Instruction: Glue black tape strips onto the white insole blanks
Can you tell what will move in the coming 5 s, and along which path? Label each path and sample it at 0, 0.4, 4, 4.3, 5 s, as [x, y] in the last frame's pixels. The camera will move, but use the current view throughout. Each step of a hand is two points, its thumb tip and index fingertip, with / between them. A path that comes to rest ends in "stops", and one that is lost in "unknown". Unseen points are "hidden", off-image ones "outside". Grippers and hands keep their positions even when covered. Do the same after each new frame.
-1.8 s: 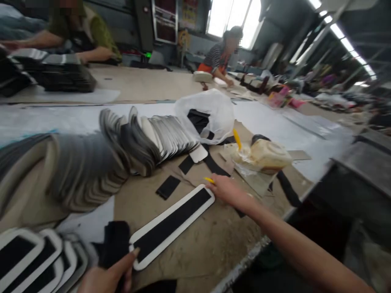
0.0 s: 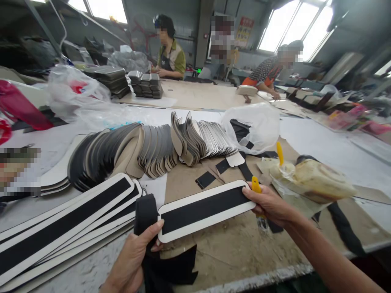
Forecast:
white insole with black tape strip: [206, 210] [202, 194] [54, 231] stops
bundle of black tape strips: [147, 228] [120, 238] hidden [130, 218] [147, 217]
yellow-handled glue brush: [258, 197] [243, 186] [183, 126] [203, 141] [254, 219]
stack of white insole blanks: [181, 139] [181, 139] [189, 143] [198, 148] [199, 216]
left hand: [166, 220]/[158, 232] [141, 216]/[140, 226] unknown
right hand: [243, 190]/[250, 200] [226, 178]/[237, 189] [178, 134]/[183, 134] [195, 149]/[200, 148] [240, 222]/[231, 220]

